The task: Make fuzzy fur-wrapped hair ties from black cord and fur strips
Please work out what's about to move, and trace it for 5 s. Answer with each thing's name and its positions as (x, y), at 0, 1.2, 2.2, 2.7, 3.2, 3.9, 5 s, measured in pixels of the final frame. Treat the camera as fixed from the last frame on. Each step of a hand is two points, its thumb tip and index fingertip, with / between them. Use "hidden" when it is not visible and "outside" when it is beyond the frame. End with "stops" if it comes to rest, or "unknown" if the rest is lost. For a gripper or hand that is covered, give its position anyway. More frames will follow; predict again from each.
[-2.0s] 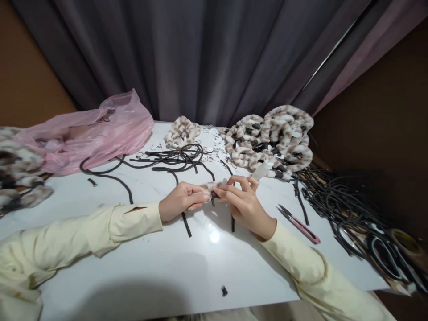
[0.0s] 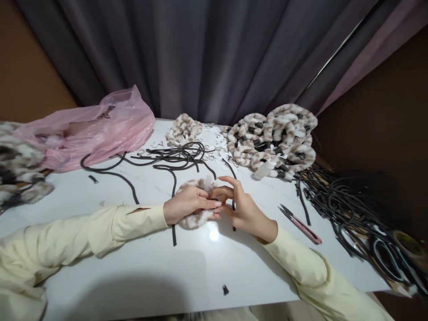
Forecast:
left hand: (224, 205)/(217, 207) (225, 208)/(218, 212) (221, 202)/(218, 210) (212, 204)/(214, 208) (216, 208)/(220, 206) (218, 208)/(219, 199) (227, 200)/(219, 210)
right hand: (221, 207)/(218, 181) (225, 208)/(215, 187) (222, 204)/(212, 196) (223, 206)/(214, 209) (223, 205)/(213, 208) (226, 205)/(215, 208) (229, 205)/(218, 201)

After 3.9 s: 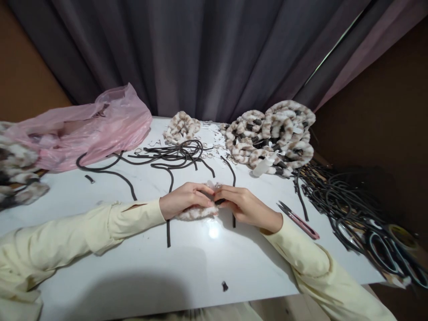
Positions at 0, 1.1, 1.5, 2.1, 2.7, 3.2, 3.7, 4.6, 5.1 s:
fuzzy fur ring hair tie with black cord: (200, 205) (204, 204) (202, 204) (203, 201) (204, 195) (211, 182) (200, 178) (199, 182) (206, 184)
small white glue bottle: (261, 167) (261, 167) (261, 167) (261, 167) (261, 167) (261, 167) (265, 164) (270, 194) (262, 190)
left hand: (217, 205)/(218, 197) (226, 198)/(218, 208) (225, 189)/(219, 211) (222, 189)/(218, 208) (224, 180)/(218, 189) (228, 183)/(216, 197) (224, 186)/(214, 196) (225, 188)/(218, 196) (225, 203)/(222, 206)
right hand: (225, 203)/(213, 206) (227, 202)/(217, 199) (224, 195)/(220, 189) (230, 202)/(221, 208) (214, 202)/(217, 207) (208, 198)/(210, 210) (257, 169)/(260, 168) (259, 200)/(261, 193) (278, 212)/(274, 201)

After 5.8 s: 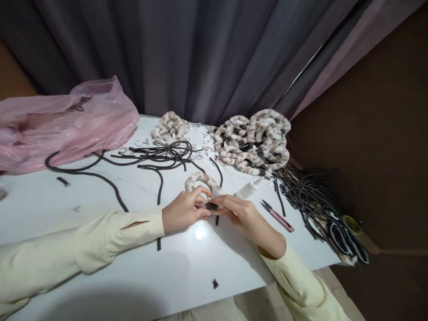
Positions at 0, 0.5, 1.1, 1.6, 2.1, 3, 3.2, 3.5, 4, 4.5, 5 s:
left hand: (211, 212)/(211, 200) (213, 213)/(214, 203) (218, 207)/(212, 202) (216, 207)/(211, 215) (216, 206)/(211, 218) (221, 201)/(214, 210) (219, 196)/(213, 208) (221, 195)/(214, 207) (218, 196)/(209, 209) (219, 197)/(211, 209) (218, 203)/(210, 215)
right hand: (222, 209)/(209, 204) (224, 208)/(213, 207) (227, 206)/(213, 205) (228, 207)/(211, 203) (228, 205)/(213, 203) (230, 201)/(218, 184) (221, 205)/(221, 211) (217, 206)/(220, 220) (219, 208)/(215, 216) (222, 207)/(215, 213) (217, 207)/(211, 192)

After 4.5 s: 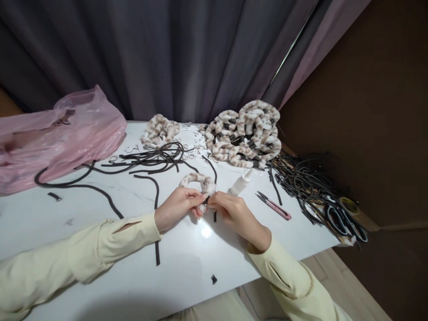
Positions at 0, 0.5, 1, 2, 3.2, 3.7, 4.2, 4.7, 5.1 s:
fuzzy fur ring hair tie with black cord: (199, 188) (197, 188) (198, 190) (198, 191) (199, 207) (196, 198) (195, 198) (195, 196) (193, 195)
left hand: (211, 194)/(205, 207) (211, 200)/(206, 213) (205, 208)/(210, 213) (214, 203)/(208, 216) (214, 213)/(209, 223) (214, 202)/(204, 209) (215, 203)/(202, 212) (213, 199)/(205, 210) (211, 194)/(205, 203)
right hand: (216, 204)/(210, 210) (211, 204)/(203, 190) (213, 204)/(209, 197) (218, 206)/(206, 198) (211, 215)/(208, 183) (214, 204)/(218, 216) (212, 206)/(214, 214) (215, 208)/(214, 215) (209, 208)/(208, 215)

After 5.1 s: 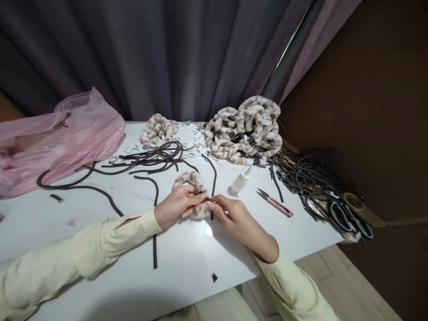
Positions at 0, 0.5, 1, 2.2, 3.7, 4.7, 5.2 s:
fuzzy fur ring hair tie with black cord: (193, 193) (195, 187) (186, 186) (174, 168) stops
small white glue bottle: (239, 183) (239, 183) (239, 182) (219, 166) stops
left hand: (211, 192)/(204, 201) (214, 190)/(206, 199) (212, 190)/(205, 198) (196, 169)/(193, 177) stops
right hand: (209, 206)/(209, 213) (199, 206)/(200, 221) (234, 192)/(240, 188) (209, 166)/(219, 166) stops

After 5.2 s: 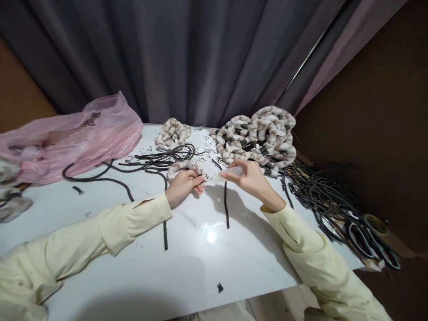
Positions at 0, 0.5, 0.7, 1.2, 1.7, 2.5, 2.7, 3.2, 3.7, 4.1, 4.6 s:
small white glue bottle: (230, 174) (244, 164) (270, 150) (252, 170) stops
pink-handled thread snips: hidden (272, 205) (272, 205) (272, 205) (272, 205) (227, 167) (224, 180) (216, 184) stops
right hand: (221, 172)/(229, 174) (239, 164)/(248, 169) (267, 155)/(265, 153) (246, 178)/(245, 167) (282, 202)/(284, 201) (229, 164)/(231, 166) (218, 184)/(226, 181) (215, 190)/(220, 190) stops

